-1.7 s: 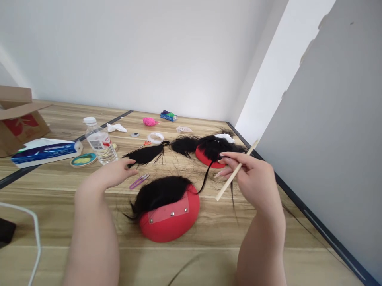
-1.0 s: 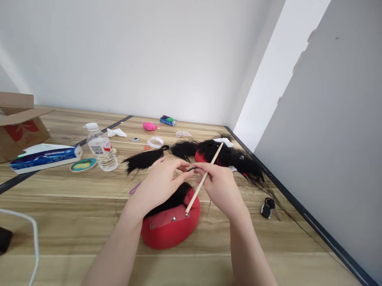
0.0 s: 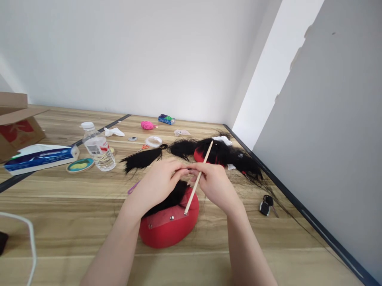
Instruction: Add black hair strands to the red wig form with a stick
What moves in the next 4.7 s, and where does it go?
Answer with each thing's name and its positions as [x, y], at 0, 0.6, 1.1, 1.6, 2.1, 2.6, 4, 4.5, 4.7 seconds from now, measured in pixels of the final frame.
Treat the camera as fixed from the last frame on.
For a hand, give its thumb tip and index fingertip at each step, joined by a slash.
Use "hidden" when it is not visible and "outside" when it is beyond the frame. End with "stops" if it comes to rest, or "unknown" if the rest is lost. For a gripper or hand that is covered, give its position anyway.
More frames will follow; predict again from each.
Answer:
wooden stick: [199, 177] [199, 175] [201, 175] [203, 174] [198, 176] [198, 176] [253, 177] [213, 255] [204, 263]
thin lock of black hair: [184, 184] [180, 206] [179, 173] [180, 172] [181, 186] [182, 204] hidden [163, 207] hidden
left hand: [188, 170]/[189, 172] [197, 182]/[199, 184] [171, 157]/[170, 159] [155, 155]/[154, 159] [186, 170]/[185, 177] [187, 164]/[192, 170] [157, 145]/[162, 154] [150, 144]/[155, 153] [150, 144]/[155, 153]
right hand: [198, 174]/[183, 169] [199, 176]/[191, 182] [199, 173]/[186, 169] [199, 170]/[188, 167] [195, 174]/[180, 170] [193, 170]/[183, 172] [226, 157]/[224, 155] [196, 254]/[194, 233] [187, 284]/[185, 247]

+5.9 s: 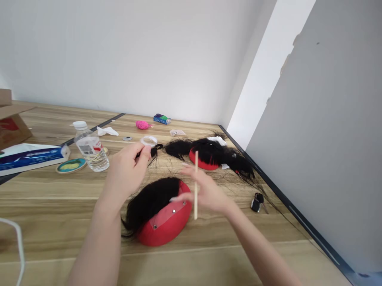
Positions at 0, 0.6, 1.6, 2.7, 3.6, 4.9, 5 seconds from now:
wooden stick: [196, 185] [178, 195] [208, 200] [222, 201] [201, 223] stops
red wig form with black hair and pinned lace: [162, 211] [172, 203] [176, 196] [179, 191] stops
left hand: [149, 149]/[149, 160] [161, 158]/[159, 170] [157, 207]/[163, 209] [155, 190]/[163, 196] stops
right hand: [179, 200]/[178, 175] [160, 201]/[168, 182] [203, 192]/[200, 182] [220, 190]/[212, 183] [183, 211]/[176, 202] stops

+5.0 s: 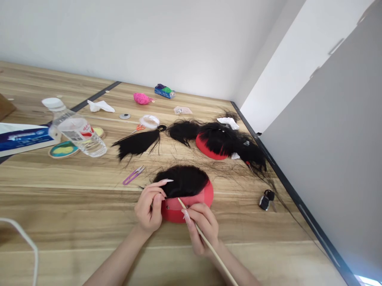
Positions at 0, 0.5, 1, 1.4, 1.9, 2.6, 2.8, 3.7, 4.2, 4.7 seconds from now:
wooden stick: [208, 242] [208, 243] [208, 243] [209, 245] [209, 245] [200, 246] [199, 245] [216, 210] [171, 229] [156, 231]
red wig form with black hair and pinned lace: [185, 195] [185, 195] [185, 195] [185, 195] [185, 195] [185, 195] [185, 195] [181, 196] [181, 200] [181, 202]
left hand: [157, 195]/[166, 202] [157, 195]/[166, 202] [158, 195]/[166, 201] [158, 195]/[165, 201] [158, 196]/[166, 201] [158, 195]/[165, 200] [158, 195]/[165, 200] [153, 180]/[159, 179] [150, 177]/[153, 179] [116, 182]/[126, 181]
right hand: [191, 221]/[184, 214] [191, 219]/[184, 212] [190, 218]/[183, 212] [189, 218]/[182, 212] [189, 217]/[182, 212] [186, 224]/[178, 218] [185, 223]/[177, 217] [205, 186]/[200, 183] [163, 206]/[158, 201] [156, 206]/[156, 199]

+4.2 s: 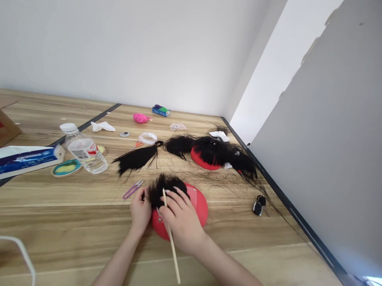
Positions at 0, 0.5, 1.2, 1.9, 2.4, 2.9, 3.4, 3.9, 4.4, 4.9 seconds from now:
wooden stick: [171, 236] [157, 240] [176, 216] [161, 203] [189, 189] [218, 174] [189, 199] [211, 191] [187, 245] [176, 209]
red wig form with black hair and pinned lace: [179, 209] [180, 210] [180, 215] [181, 217] [184, 222] [187, 229] [183, 231] [184, 229] [181, 222] [175, 217]
thin lock of black hair: hidden hidden [145, 205] [182, 251] [173, 265] [164, 255] hidden hidden hidden hidden
left hand: [150, 189]/[153, 192] [121, 193]/[129, 194] [149, 195]/[153, 195] [176, 255]/[183, 252] [180, 224]/[189, 224] [167, 210]/[174, 211] [152, 210]/[160, 212] [167, 213]/[175, 217] [157, 202]/[164, 204] [155, 195]/[161, 195]
right hand: [163, 214]/[158, 210] [156, 215]/[156, 209] [157, 212]/[155, 209] [153, 197]/[155, 195] unknown

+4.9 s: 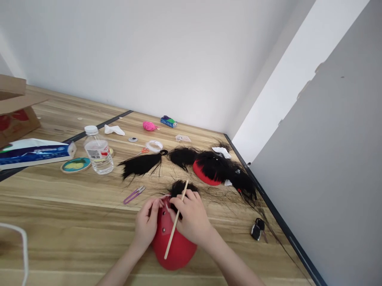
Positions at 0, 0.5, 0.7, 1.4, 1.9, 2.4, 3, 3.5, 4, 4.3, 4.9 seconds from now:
wooden stick: [177, 218] [173, 189] [188, 181] [232, 230] [229, 248] [222, 263] [217, 260] [217, 259] [218, 237] [217, 244] [217, 241]
thin lock of black hair: hidden hidden hidden hidden [172, 226] [173, 225] [175, 227] [175, 227] [179, 232] [178, 228] hidden
left hand: [158, 202]/[163, 203] [153, 199]/[158, 203] [152, 197]/[155, 202] [154, 220]/[159, 224] [168, 229]/[173, 231] [169, 228]/[174, 231] [170, 231]/[176, 234] [171, 230]/[176, 234] [175, 235]/[180, 237] [174, 231]/[178, 233] [177, 230]/[177, 233]
right hand: [171, 210]/[169, 206] [169, 194]/[171, 189] [182, 181]/[187, 180] [212, 212]/[205, 217] [202, 225]/[195, 232] [198, 234]/[192, 237] [193, 233]/[190, 237] [194, 232]/[188, 237] [207, 221]/[192, 228] [206, 226]/[190, 235] [208, 224]/[190, 234]

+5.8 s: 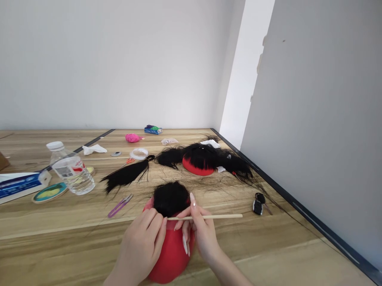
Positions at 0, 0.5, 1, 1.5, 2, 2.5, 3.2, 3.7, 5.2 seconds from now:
wooden stick: [204, 217] [203, 214] [199, 206] [198, 208] [199, 207] [198, 208] [198, 206] stops
right hand: [193, 202]/[179, 219] [188, 203]/[182, 218] [190, 203]/[182, 212] [190, 204]/[182, 214] [194, 202]/[183, 212] [194, 202]/[183, 214] [194, 202]/[183, 211] stops

